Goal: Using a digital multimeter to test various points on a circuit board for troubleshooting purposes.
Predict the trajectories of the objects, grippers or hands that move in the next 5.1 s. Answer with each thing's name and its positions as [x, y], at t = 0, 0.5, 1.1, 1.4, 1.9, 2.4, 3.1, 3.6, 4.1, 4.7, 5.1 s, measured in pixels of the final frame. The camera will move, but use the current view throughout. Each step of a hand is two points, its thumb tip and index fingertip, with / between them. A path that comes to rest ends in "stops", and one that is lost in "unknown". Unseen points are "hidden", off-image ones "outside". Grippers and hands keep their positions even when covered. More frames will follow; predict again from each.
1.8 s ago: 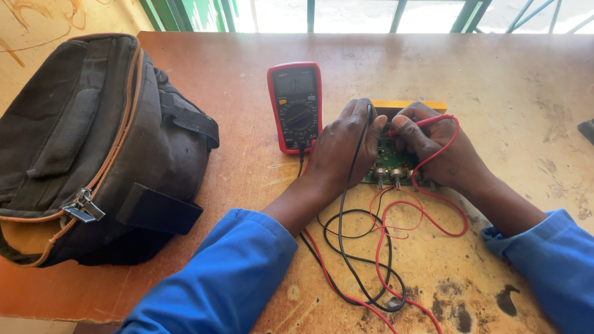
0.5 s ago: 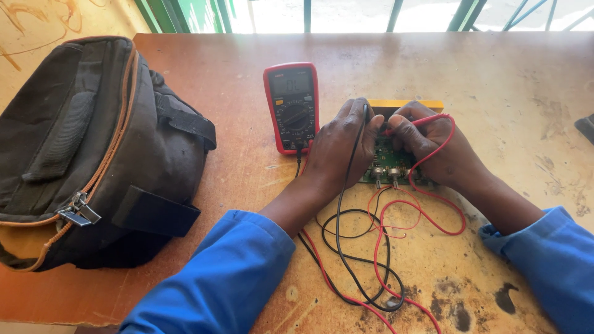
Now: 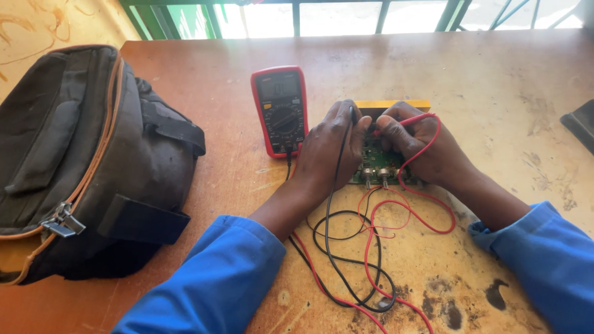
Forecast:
red test probe: [401, 124] [400, 125] [400, 125] [400, 126] [402, 124] [402, 123] [402, 125] [401, 125] [401, 125] [401, 124] [415, 118]
right hand: [379, 120]/[380, 133] [377, 121]/[379, 134] [378, 120]/[379, 133] [379, 120]/[380, 135] [379, 120]/[381, 135] [380, 118]/[380, 135] [379, 119]/[380, 133] [378, 119]/[379, 133] [378, 119]/[379, 133] [380, 115]/[382, 130] [397, 104]/[390, 126]

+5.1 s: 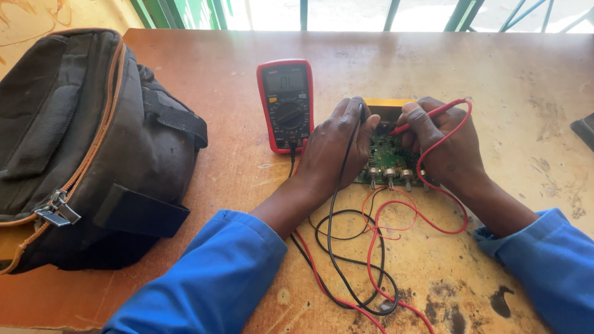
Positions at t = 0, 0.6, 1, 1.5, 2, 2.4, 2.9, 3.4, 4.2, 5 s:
red test probe: [425, 117] [425, 117] [425, 116] [426, 116] [430, 116] [432, 116] [430, 115] [431, 113] [439, 111] [405, 125]
black test probe: [363, 112] [363, 112] [362, 111] [365, 122] [364, 125] [364, 124] [362, 123] [363, 123] [363, 123] [349, 111]
left hand: [377, 117]/[366, 125] [377, 118]/[365, 126] [379, 116]/[369, 123] [385, 121]/[382, 123] [385, 128]/[383, 129] [384, 127]/[380, 129] [383, 126]/[379, 129] [382, 122]/[381, 126] [382, 125]/[378, 128] [364, 108]/[359, 119]
right hand: [407, 103]/[399, 125] [402, 108]/[400, 129] [404, 107]/[401, 127] [402, 107]/[400, 128] [412, 105]/[406, 131] [413, 105]/[408, 134] [413, 105]/[410, 134] [413, 103]/[407, 125] [422, 100]/[414, 132] [391, 116]/[388, 132]

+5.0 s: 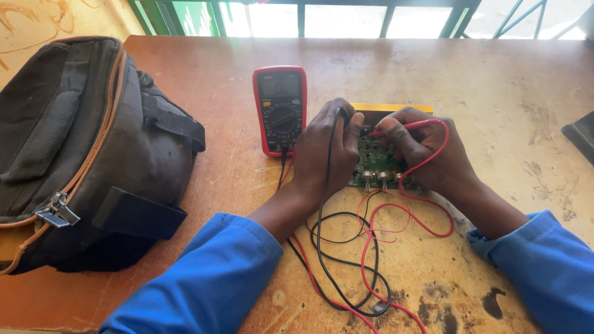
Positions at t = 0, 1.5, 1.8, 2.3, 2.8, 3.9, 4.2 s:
red test probe: [398, 129] [394, 132] [396, 132] [410, 124] [406, 126] [426, 115] [425, 115]
black test probe: [343, 115] [344, 115] [347, 113] [359, 115] [357, 117] stops
left hand: [357, 113]/[353, 124] [359, 114]/[353, 124] [366, 113]/[357, 123] [376, 122]/[363, 127] [373, 122]/[364, 127] [369, 124]/[360, 129] [369, 125]/[360, 129]
right hand: [385, 121]/[382, 136] [377, 125]/[374, 133] [376, 123]/[374, 136] [388, 110]/[387, 137] [380, 120]/[382, 140] [408, 109]/[409, 128] [407, 110]/[410, 128]

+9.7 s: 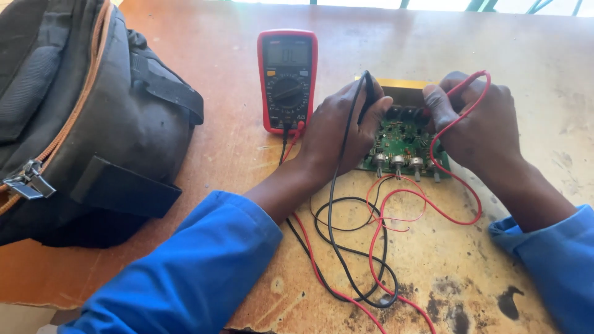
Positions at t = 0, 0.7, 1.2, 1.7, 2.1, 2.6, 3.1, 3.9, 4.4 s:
right hand: [431, 89]/[426, 114] [430, 89]/[432, 116] [429, 92]/[431, 119] [428, 92]/[431, 122] [430, 93]/[436, 126] [430, 92]/[433, 117] stops

